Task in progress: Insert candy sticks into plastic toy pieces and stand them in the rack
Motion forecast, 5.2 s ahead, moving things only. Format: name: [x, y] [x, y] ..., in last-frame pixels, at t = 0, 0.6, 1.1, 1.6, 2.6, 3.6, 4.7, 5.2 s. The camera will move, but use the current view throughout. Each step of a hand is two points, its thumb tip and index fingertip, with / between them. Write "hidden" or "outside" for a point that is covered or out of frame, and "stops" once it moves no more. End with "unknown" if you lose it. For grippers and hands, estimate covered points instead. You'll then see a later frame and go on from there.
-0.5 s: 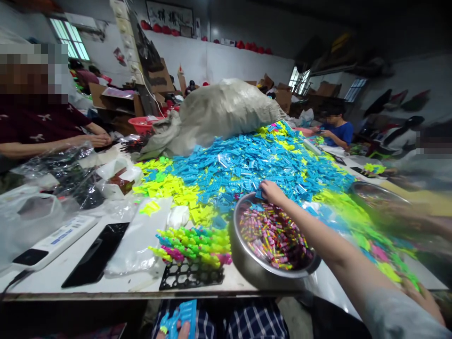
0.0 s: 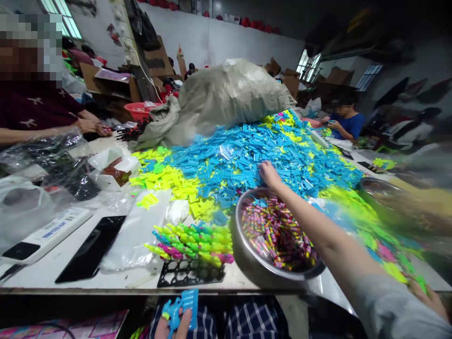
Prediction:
blue plastic toy piece: hidden [195, 313] outside outside outside [211, 326] [224, 327] outside
pink and yellow candy stick: hidden [269, 207] outside outside outside [246, 333] outside outside
right hand: [261, 172]/[258, 169] [267, 216]/[261, 200] outside outside outside outside/[240, 333] outside outside

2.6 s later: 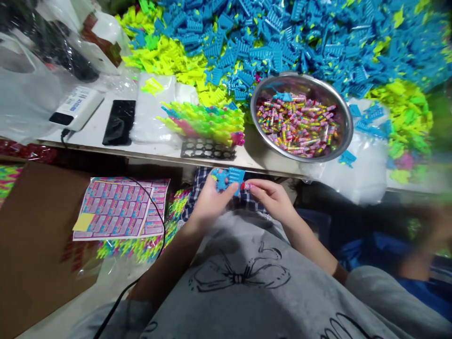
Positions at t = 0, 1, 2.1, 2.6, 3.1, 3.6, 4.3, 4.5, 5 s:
blue plastic toy piece: [229, 178] [215, 171] [225, 172] [227, 177] [228, 170] [227, 170] [234, 179] [240, 182] [243, 190]
pink and yellow candy stick: [248, 186] [243, 177] [245, 187] [244, 191] [245, 181] [247, 178] [254, 174] [259, 175] [265, 181]
left hand: [238, 184]/[230, 174] [223, 178]/[216, 192] [231, 184]/[232, 188] [235, 187]/[232, 186] [236, 178]/[237, 181] [234, 178]/[236, 185] [245, 184]/[237, 182] [252, 184]/[244, 186] [258, 192]/[248, 195]
right hand: [250, 191]/[244, 187] [243, 180]/[238, 178] [242, 192]/[236, 185] [243, 195]/[236, 189] [243, 185]/[236, 182] [242, 181]/[238, 179] [248, 173]/[248, 178] [250, 170]/[253, 178] [255, 180]/[258, 186]

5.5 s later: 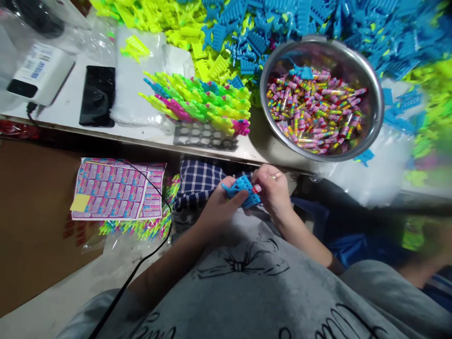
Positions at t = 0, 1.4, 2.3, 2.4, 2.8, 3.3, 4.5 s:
blue plastic toy piece: [243, 190] [245, 201] [239, 191] [235, 190] [190, 151] [163, 130] [195, 139]
pink and yellow candy stick: [264, 185] [267, 197] [259, 185] [253, 184] [206, 169] [185, 145] hidden
left hand: [250, 190]/[244, 193] [249, 199]/[246, 195] [247, 195]/[236, 196] [238, 192]/[228, 195] [191, 173]/[197, 166] [189, 146]/[188, 138] [208, 142]/[206, 141]
right hand: [257, 172]/[257, 182] [260, 186]/[240, 191] [266, 166]/[260, 186] [260, 166]/[254, 181] [214, 176]/[218, 180] [240, 177]/[235, 180] [252, 175]/[246, 176]

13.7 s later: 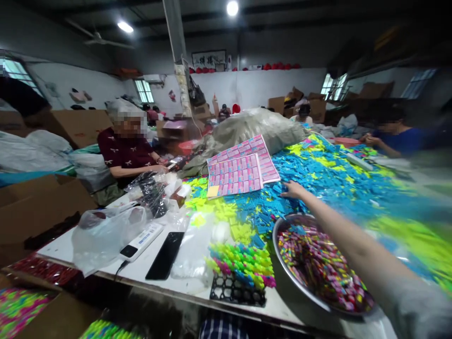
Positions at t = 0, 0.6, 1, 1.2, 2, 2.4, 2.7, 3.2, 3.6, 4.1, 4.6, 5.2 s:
blue plastic toy piece: [284, 188] [301, 219] outside outside [271, 316] [275, 323] [275, 328] [268, 327] [271, 334] [275, 336] outside [267, 336]
pink and yellow candy stick: hidden [318, 208] [315, 318] [302, 324] outside outside outside outside outside outside outside outside
right hand: [280, 191]/[281, 181] [302, 211]/[299, 199] [313, 323]/[312, 283] [304, 325]/[298, 297] outside outside outside outside outside outside outside outside

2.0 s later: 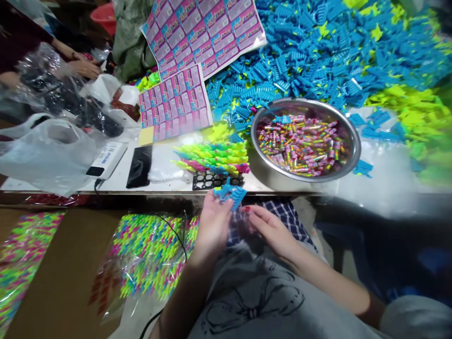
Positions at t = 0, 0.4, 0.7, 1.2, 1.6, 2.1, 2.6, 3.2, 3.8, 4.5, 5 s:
blue plastic toy piece: [231, 195] [235, 199] [236, 201] [231, 202] [231, 206] [236, 206] [238, 209] [222, 209] [216, 212] [228, 239] [232, 244]
pink and yellow candy stick: [247, 210] [249, 209] [251, 209] [256, 213] [245, 213] [249, 213] [252, 219] [237, 220] [230, 223] [243, 246] hidden
left hand: [232, 199]/[221, 187] [237, 203]/[234, 195] [239, 208]/[238, 200] [236, 207]/[231, 198] [235, 212]/[233, 202] [239, 211]/[238, 214] [242, 216]/[241, 214] [231, 216]/[226, 214] [221, 223]/[220, 209] [240, 252]/[235, 247] [245, 253]/[239, 245]
right hand: [249, 214]/[242, 209] [248, 213]/[241, 208] [251, 212]/[241, 211] [249, 214]/[242, 207] [248, 218]/[236, 213] [250, 216]/[238, 217] [250, 224]/[239, 226] [236, 226]/[232, 229] [227, 231]/[226, 230] [244, 251]/[251, 257] [248, 252]/[239, 249]

